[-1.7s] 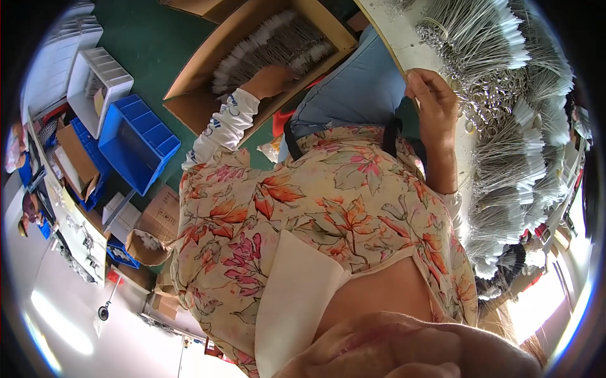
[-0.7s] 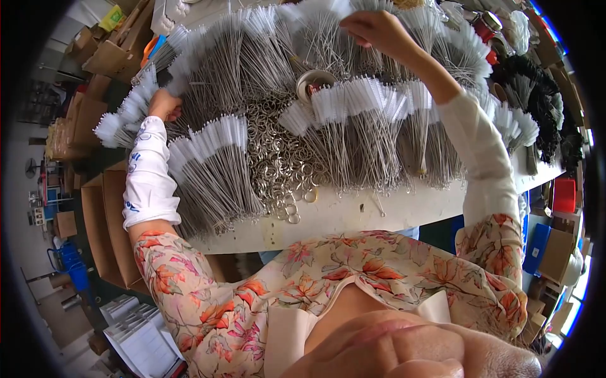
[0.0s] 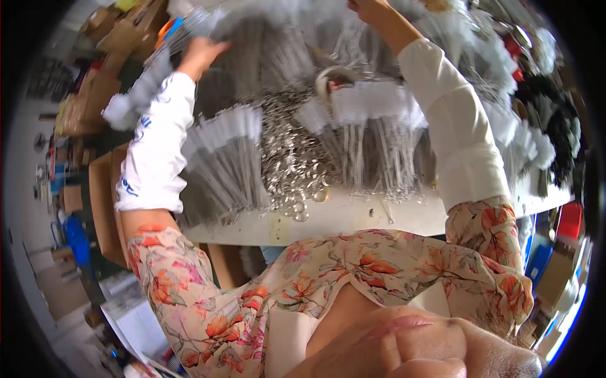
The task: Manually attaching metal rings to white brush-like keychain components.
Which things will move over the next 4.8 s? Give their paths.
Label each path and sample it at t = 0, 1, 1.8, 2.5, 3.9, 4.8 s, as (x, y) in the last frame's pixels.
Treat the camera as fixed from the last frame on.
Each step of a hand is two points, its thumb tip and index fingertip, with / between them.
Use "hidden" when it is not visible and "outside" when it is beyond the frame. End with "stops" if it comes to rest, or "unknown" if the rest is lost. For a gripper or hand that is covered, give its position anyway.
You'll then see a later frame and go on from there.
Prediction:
bunch of white-bristled wire brushes: hidden (157, 16) (177, 161) (348, 241) (376, 225) (356, 244)
metal key ring: hidden hidden hidden hidden (314, 204) (315, 234)
left hand: (224, 46)/(216, 55) (165, 28)/(168, 25) (182, 162)/(207, 160) (360, 214)/(364, 209) (315, 202)/(312, 198) (307, 232)/(314, 223)
right hand: outside outside (518, 28)/(515, 24) (384, 171)/(363, 170) (356, 222)/(352, 215) (325, 251)/(320, 250)

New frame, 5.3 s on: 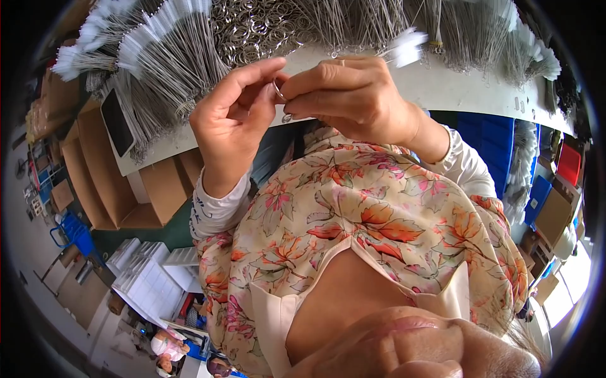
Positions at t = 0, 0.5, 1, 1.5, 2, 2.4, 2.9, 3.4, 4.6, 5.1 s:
bunch of white-bristled wire brushes: (360, 70) (374, 53) (351, 68) (293, 78) (296, 96) (298, 106) (331, 88) (331, 83) (342, 89) (342, 89)
metal key ring: (278, 91) (274, 92) (271, 88) (268, 72) (271, 90) (262, 95) (263, 87) (271, 87) (277, 104) (277, 104)
left hand: (274, 89)/(281, 67) (264, 98)/(272, 75) (270, 103)/(251, 60) (262, 85)/(249, 61) (262, 105)/(255, 79) (254, 111)/(248, 79) (256, 103)/(251, 76) (258, 99)/(260, 76) (100, 94)/(100, 91) (182, 43)/(174, 49)
right hand: (312, 113)/(297, 105) (305, 98)/(291, 93) (298, 118)/(285, 111) (278, 77)/(269, 78) (281, 97)/(277, 92) (281, 101)/(271, 100) (281, 97)/(273, 92) (283, 91)/(272, 82) outside outside

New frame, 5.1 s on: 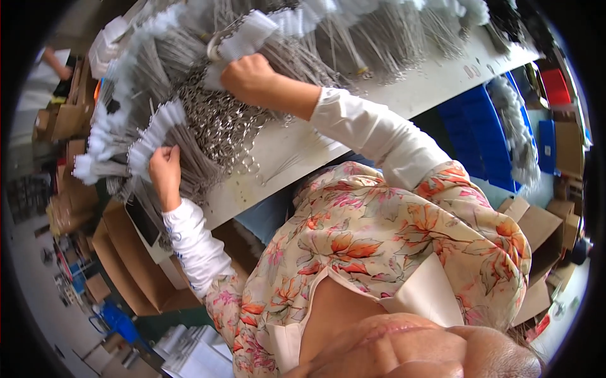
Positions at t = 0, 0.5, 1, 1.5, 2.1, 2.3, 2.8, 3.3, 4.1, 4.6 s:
bunch of white-bristled wire brushes: hidden hidden hidden hidden hidden hidden (132, 177) (175, 181) (280, 164) (265, 153)
left hand: (174, 150)/(170, 155) (169, 146)/(171, 152) (169, 157)/(166, 162) (149, 175)/(147, 180) (153, 173)/(156, 175) (144, 170)/(141, 167) (144, 187)/(148, 174) (167, 174)/(179, 164) (272, 119)/(257, 111) (288, 191)/(224, 101)
right hand: (235, 88)/(235, 86) (237, 79)/(239, 70) (211, 93)/(216, 88) (239, 75)/(244, 72) outside (364, 8)/(367, 6) outside (449, 0)/(454, 6) (265, 74)/(249, 87) (251, 155)/(248, 152)

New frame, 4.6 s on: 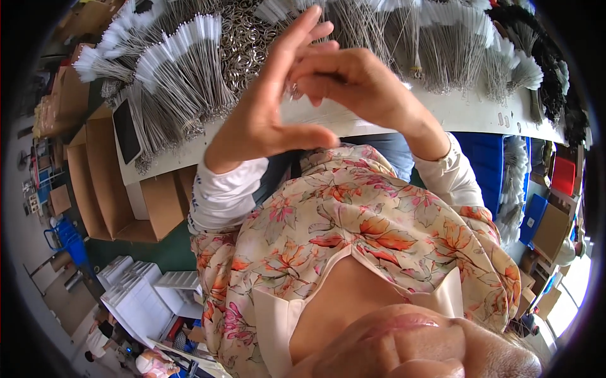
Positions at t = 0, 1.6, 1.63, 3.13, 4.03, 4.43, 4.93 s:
bunch of white-bristled wire brushes: (360, 126) (307, 119) (307, 119) (282, 81) (190, 209) (197, 219) (243, 215)
metal key ring: hidden (264, 96) (265, 96) (265, 58) (156, 177) hidden hidden
bunch of white-bristled wire brushes: (317, 93) (336, 103) (336, 103) (289, 79) (204, 183) (200, 213) (244, 214)
left hand: (339, 139)/(314, 19) (259, 99)/(266, 85) (259, 99)/(266, 84) (247, 47)/(260, 41) (140, 160)/(155, 147) (209, 182)/(210, 182) (265, 195)/(260, 193)
right hand: (304, 88)/(297, 85) (298, 112)/(295, 108) (298, 111)/(294, 107) (294, 65)/(283, 68) (225, 146)/(214, 138) (261, 153)/(256, 150) (284, 148)/(281, 144)

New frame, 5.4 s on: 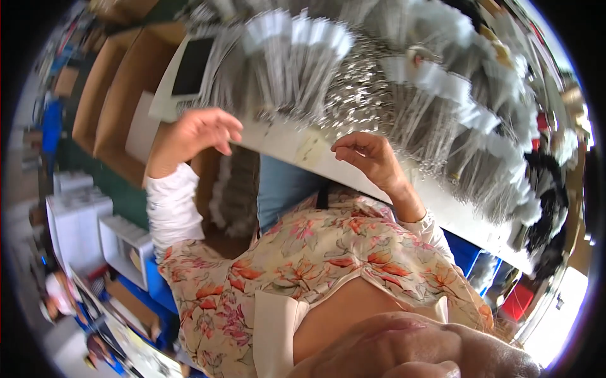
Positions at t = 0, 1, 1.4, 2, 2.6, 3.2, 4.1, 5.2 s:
bunch of white-bristled wire brushes: hidden hidden hidden outside (281, 16) (308, 72) (433, 194) (449, 218)
left hand: (228, 131)/(238, 127) outside outside outside (283, 34)/(305, 42) (303, 70)/(321, 79) (419, 182)/(437, 176) (366, 129)/(374, 124)
right hand: (340, 154)/(336, 149) (444, 25)/(447, 36) (541, 52)/(536, 49) (509, 107)/(511, 109) (500, 40)/(501, 39) (506, 43)/(505, 43) (462, 142)/(454, 140) (414, 205)/(416, 203)

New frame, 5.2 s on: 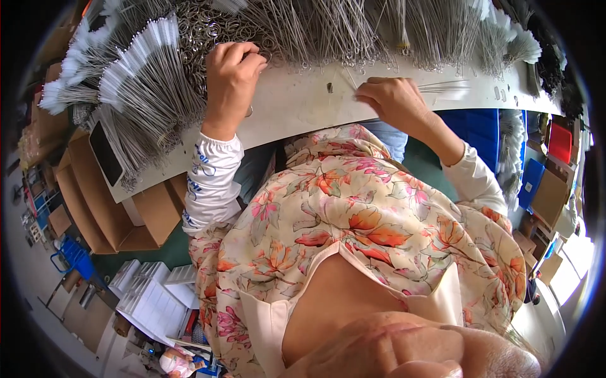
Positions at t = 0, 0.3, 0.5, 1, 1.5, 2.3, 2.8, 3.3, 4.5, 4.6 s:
bunch of white-bristled wire brushes: (412, 92) (363, 76) (361, 78) (296, 63) (328, 65) (257, 96) (310, 98) (289, 91) (311, 89) (326, 91)
metal key ring: hidden (262, 60) (264, 57) (243, 60) (237, 101) (227, 97) (246, 112) (220, 107) (253, 103) (264, 108)
left hand: (261, 65)/(263, 57) (263, 62)/(264, 54) (261, 59)/(260, 51) (231, 59)/(233, 51) (224, 98)/(236, 81) (227, 102)/(209, 79) (164, 72)/(157, 66) (215, 117)/(215, 91) (216, 93)/(216, 78) (155, 80)/(153, 75)
right hand: (363, 99)/(365, 94) (319, 73)/(314, 72) (317, 77)/(308, 75) (261, 66)/(257, 61) (275, 105)/(255, 103) (238, 91)/(234, 99) (260, 111)/(260, 106) (242, 110)/(236, 102) (274, 102)/(257, 100) (280, 107)/(272, 104)

